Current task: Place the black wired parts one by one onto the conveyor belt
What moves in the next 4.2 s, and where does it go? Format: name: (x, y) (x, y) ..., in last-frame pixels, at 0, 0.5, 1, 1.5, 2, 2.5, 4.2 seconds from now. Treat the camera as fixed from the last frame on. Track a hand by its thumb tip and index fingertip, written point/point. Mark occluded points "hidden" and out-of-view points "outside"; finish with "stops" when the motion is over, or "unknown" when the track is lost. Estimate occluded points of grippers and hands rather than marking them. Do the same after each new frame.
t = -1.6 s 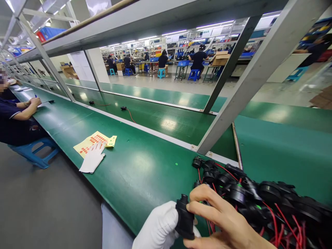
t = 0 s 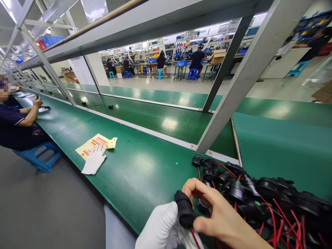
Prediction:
black wired part: (185, 210) (180, 207) (185, 217) (190, 212) (163, 206) (87, 182) (54, 122)
left hand: (187, 206)/(190, 209) (179, 210)/(189, 212) (194, 221)/(187, 203) (191, 227)/(183, 198) (152, 215)/(169, 211) (85, 186)/(86, 173) (57, 122)/(54, 122)
right hand: (195, 231)/(189, 205) (185, 220)/(183, 199) (187, 238)/(184, 197) (200, 227)/(187, 203) (171, 206)/(176, 220) (86, 178)/(97, 184) (87, 130)/(87, 131)

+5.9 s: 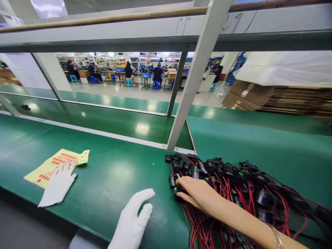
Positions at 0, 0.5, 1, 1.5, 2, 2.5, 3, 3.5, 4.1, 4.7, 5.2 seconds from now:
black wired part: (178, 192) (178, 241) (162, 218) (160, 207) (162, 200) (162, 208) (162, 196) (160, 195) (161, 197) (153, 194) (125, 108)
left hand: (151, 207)/(155, 196) (168, 219)/(183, 222) (168, 209)/(169, 205) (150, 196)/(168, 203) (152, 193)/(167, 196) (167, 212)/(161, 194) (168, 214)/(151, 189) (157, 197)/(161, 201) (158, 200)/(168, 204) (146, 197)/(162, 207) (123, 183)/(133, 181)
right hand: (177, 192)/(177, 190) (173, 208)/(169, 212) (168, 216)/(161, 210) (160, 204)/(160, 200) (164, 206)/(160, 194) (167, 219)/(159, 193) (166, 195)/(160, 189) (166, 181)/(161, 194) (164, 183)/(159, 191) (159, 192)/(155, 191) (129, 113)/(129, 110)

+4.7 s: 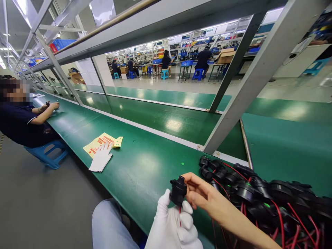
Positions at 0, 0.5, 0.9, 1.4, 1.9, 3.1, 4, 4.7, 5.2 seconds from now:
black wired part: (178, 191) (156, 98) (158, 118) (103, 107) stops
black wired part: hidden hidden (204, 182) (206, 185) (174, 202) (183, 201) (184, 197) (185, 198) (176, 99)
left hand: (170, 191)/(187, 208) (148, 171)/(157, 172) (152, 173)/(162, 176) (173, 185)/(178, 190) (184, 205)/(190, 200) (191, 208)/(197, 210) (192, 217)/(183, 196) (172, 198)/(191, 234) (149, 181)/(161, 179)
right hand: (185, 192)/(180, 190) (161, 103)/(161, 100) (163, 127)/(162, 123) (208, 193)/(207, 187) (193, 207)/(184, 198) (192, 218)/(187, 195) (197, 200)/(186, 195) (189, 186)/(188, 198) (185, 110)/(183, 105)

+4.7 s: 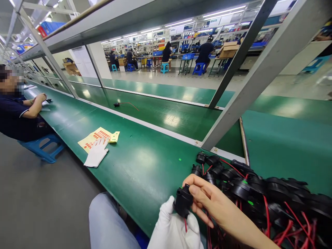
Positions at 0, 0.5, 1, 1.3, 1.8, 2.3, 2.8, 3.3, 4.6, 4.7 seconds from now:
black wired part: (183, 201) (181, 90) (164, 117) (110, 100) stops
black wired part: (197, 171) (197, 171) (197, 171) (193, 170) (173, 204) (183, 208) (180, 201) (184, 204) (179, 196) (177, 196)
left hand: (168, 194)/(186, 230) (145, 177)/(157, 175) unknown
right hand: (186, 183)/(184, 195) (186, 103)/(183, 98) (169, 129)/(169, 126) (187, 169)/(188, 165) (188, 215)/(178, 200) (188, 219)/(185, 206) (187, 201)/(182, 196) (187, 204)/(181, 196) (189, 193)/(180, 195) (188, 192)/(180, 195)

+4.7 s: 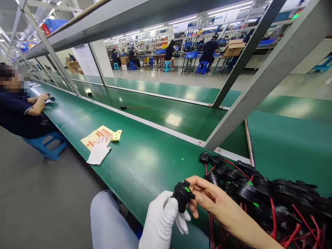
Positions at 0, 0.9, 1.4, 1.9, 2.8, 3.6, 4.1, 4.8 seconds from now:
black wired part: (182, 196) (225, 82) (179, 114) (132, 101) stops
black wired part: (204, 158) (204, 158) (204, 158) (206, 156) (179, 210) (183, 200) (180, 197) (189, 195)
left hand: (174, 193)/(185, 206) (155, 176)/(164, 175) unknown
right hand: (193, 193)/(184, 195) (215, 100)/(210, 85) (179, 126)/(179, 122) (203, 156)/(203, 151) (195, 214)/(182, 210) (185, 205)/(186, 198) (191, 214)/(186, 188) (195, 196)/(184, 180)

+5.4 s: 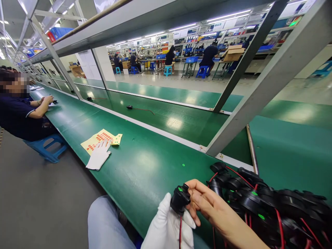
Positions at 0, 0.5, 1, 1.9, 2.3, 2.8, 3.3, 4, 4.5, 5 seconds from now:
black wired part: (180, 199) (181, 200) (187, 207) (185, 213) (184, 212) (140, 185) (57, 134) (58, 110) (60, 111) (57, 108)
right hand: (190, 190)/(184, 197) (187, 196)/(179, 198) (185, 205)/(178, 203) (191, 215)/(181, 201) (190, 214)/(178, 200) (171, 190)/(169, 190) (93, 128)/(96, 130) (88, 123)/(88, 123) unknown

